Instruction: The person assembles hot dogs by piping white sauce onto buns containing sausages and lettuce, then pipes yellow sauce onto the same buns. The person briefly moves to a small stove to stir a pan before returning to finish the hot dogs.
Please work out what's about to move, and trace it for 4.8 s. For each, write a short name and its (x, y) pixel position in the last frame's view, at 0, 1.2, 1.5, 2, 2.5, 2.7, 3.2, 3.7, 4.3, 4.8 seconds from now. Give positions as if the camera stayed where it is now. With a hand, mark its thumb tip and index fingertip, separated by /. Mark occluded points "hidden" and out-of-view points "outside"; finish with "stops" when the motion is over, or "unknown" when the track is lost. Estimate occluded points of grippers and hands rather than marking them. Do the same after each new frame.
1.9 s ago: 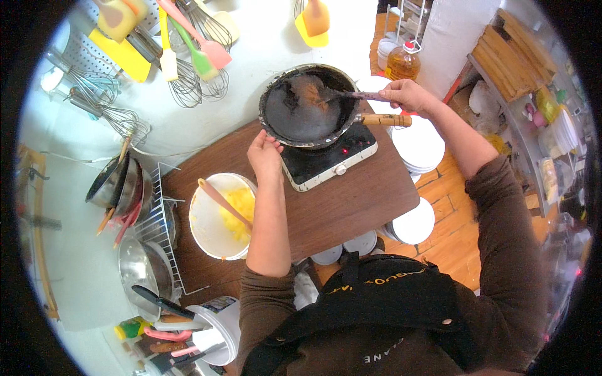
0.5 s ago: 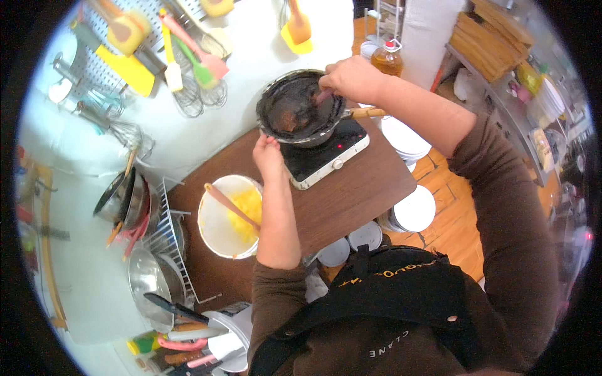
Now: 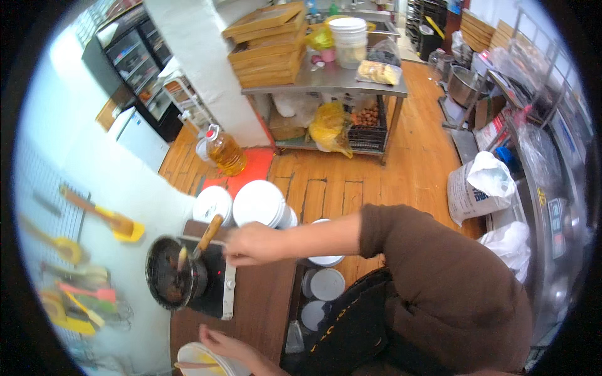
left hand: (208, 331)/(202, 326) (424, 125)/(421, 127) (439, 103)/(439, 101) (451, 86)/(451, 92) (428, 59)/(427, 62) (429, 50)/(429, 54) (423, 38)/(422, 39) (417, 23)/(416, 25) (412, 14)/(411, 15) (397, 4)/(396, 5)
right hand: (235, 263)/(235, 256) (450, 132)/(446, 131) (459, 109)/(454, 108) (475, 95)/(468, 97) (454, 63)/(450, 64) (455, 67)/(453, 69) (441, 42)/(440, 43) (429, 29)/(428, 31) (407, 8)/(404, 10) outside/(390, 2)

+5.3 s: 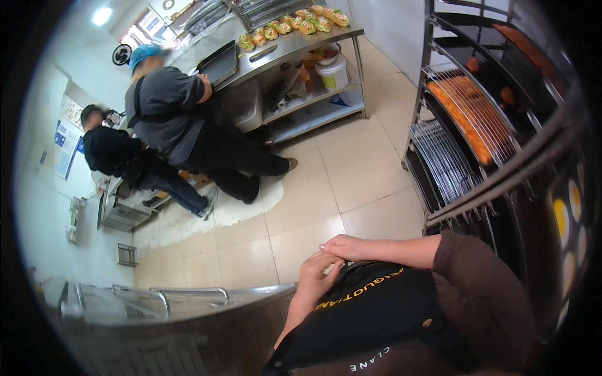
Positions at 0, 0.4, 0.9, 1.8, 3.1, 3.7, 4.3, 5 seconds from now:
piping bag of yellow sauce: (325, 55) (325, 55) (318, 56) (314, 38) outside outside outside outside
left hand: (337, 261)/(341, 258) (269, 160)/(268, 152) (279, 110)/(282, 109) (280, 53)/(282, 52) outside outside outside outside
right hand: (320, 251)/(322, 262) (327, 158)/(328, 164) (322, 67)/(321, 66) (330, 48)/(331, 45) outside outside outside outside/(311, 0)

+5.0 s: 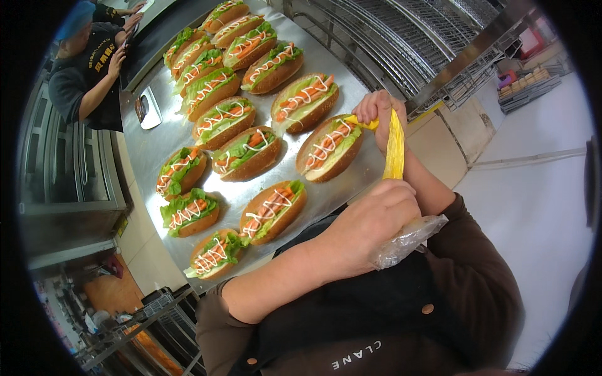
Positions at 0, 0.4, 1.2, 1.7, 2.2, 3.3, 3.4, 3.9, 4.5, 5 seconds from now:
piping bag of yellow sauce: (395, 155) (393, 155) (387, 159) (377, 167) (374, 174) (330, 210) (317, 217) (286, 235) (299, 222) (324, 211)
left hand: (409, 240)/(416, 223) (406, 239)/(410, 222) (405, 246)/(416, 229) (403, 255)/(412, 239) (405, 264)/(412, 249) (386, 287)/(390, 275) (387, 283)/(389, 271) (354, 284)/(352, 277) (364, 286)/(362, 282) (376, 287)/(378, 277)
right hand: (382, 90)/(374, 117) (385, 91)/(377, 117) (375, 91)/(367, 121) (353, 108)/(350, 136) (346, 112)/(345, 141) (272, 159)/(287, 192) (252, 177)/(271, 207) (226, 211)/(251, 228) (238, 177)/(266, 197) (271, 161)/(294, 185)

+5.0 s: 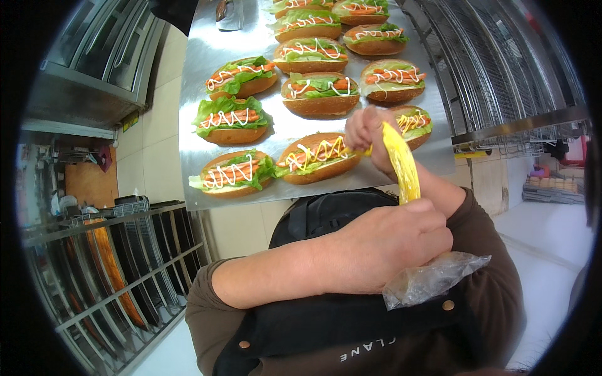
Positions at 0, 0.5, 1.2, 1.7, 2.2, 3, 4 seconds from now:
piping bag of yellow sauce: (404, 169) (387, 149) (265, 179) (254, 196) (245, 194) (216, 194) (229, 156)
left hand: (418, 263)/(430, 252) (418, 248)/(420, 240) (272, 269)/(268, 263) (259, 284)/(252, 278) (254, 287)/(253, 281) (240, 280)/(234, 272) (213, 242)/(212, 235)
right hand: (372, 102)/(371, 138) (339, 75)/(336, 112) (253, 104)/(265, 142) (238, 127)/(252, 156) (230, 126)/(243, 158) (194, 142)/(211, 170) (250, 68)/(255, 99)

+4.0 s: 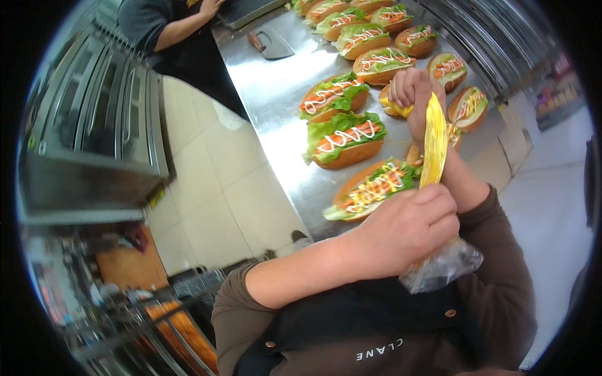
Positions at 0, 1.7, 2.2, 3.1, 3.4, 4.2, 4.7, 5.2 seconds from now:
piping bag of yellow sauce: (435, 149) (334, 146) (334, 148) (292, 166) (294, 171) (332, 83) (323, 84) (306, 89)
left hand: (436, 240)/(444, 229) (256, 167)/(264, 169) (251, 165)/(260, 169) (213, 176)/(218, 179) (209, 175)/(217, 176) (270, 119)/(281, 112) (254, 122)/(264, 115) (234, 132)/(240, 126)
right hand: (426, 70)/(411, 100) (408, 127)/(381, 136) (405, 131)/(377, 140) (366, 149)/(341, 158) (364, 163)/(338, 170) (386, 60)/(369, 75) (377, 56)/(360, 76) (358, 56)/(343, 79)

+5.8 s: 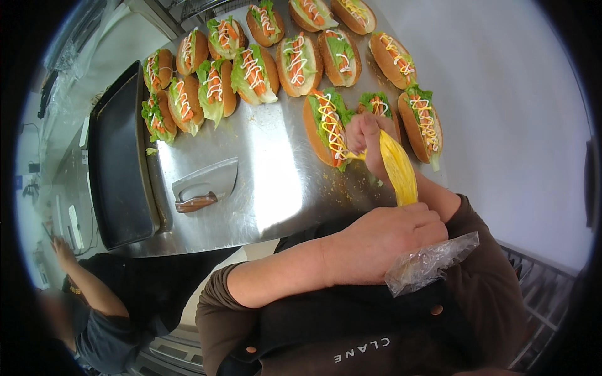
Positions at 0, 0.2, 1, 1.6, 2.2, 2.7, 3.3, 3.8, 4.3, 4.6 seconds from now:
piping bag of yellow sauce: (401, 174) (402, 167) (318, 11) (304, 18) (310, 29) (313, 56) (322, 36) (340, 42) (339, 48) (318, 51)
left hand: (425, 263)/(432, 245) (425, 254)/(433, 237) outside outside (286, 2)/(306, 5) (291, 26)/(310, 32) (359, 91)/(360, 68) (373, 102)/(375, 76) (370, 113)/(376, 89) (361, 112)/(368, 88)
right hand: (361, 111)/(365, 143) (373, 105)/(368, 139) outside/(338, 1) outside/(327, 8) (340, 4)/(341, 29) (339, 26)/(345, 51) outside/(301, 14) (308, 0)/(317, 23) (301, 5)/(312, 29) (280, 12)/(293, 35)

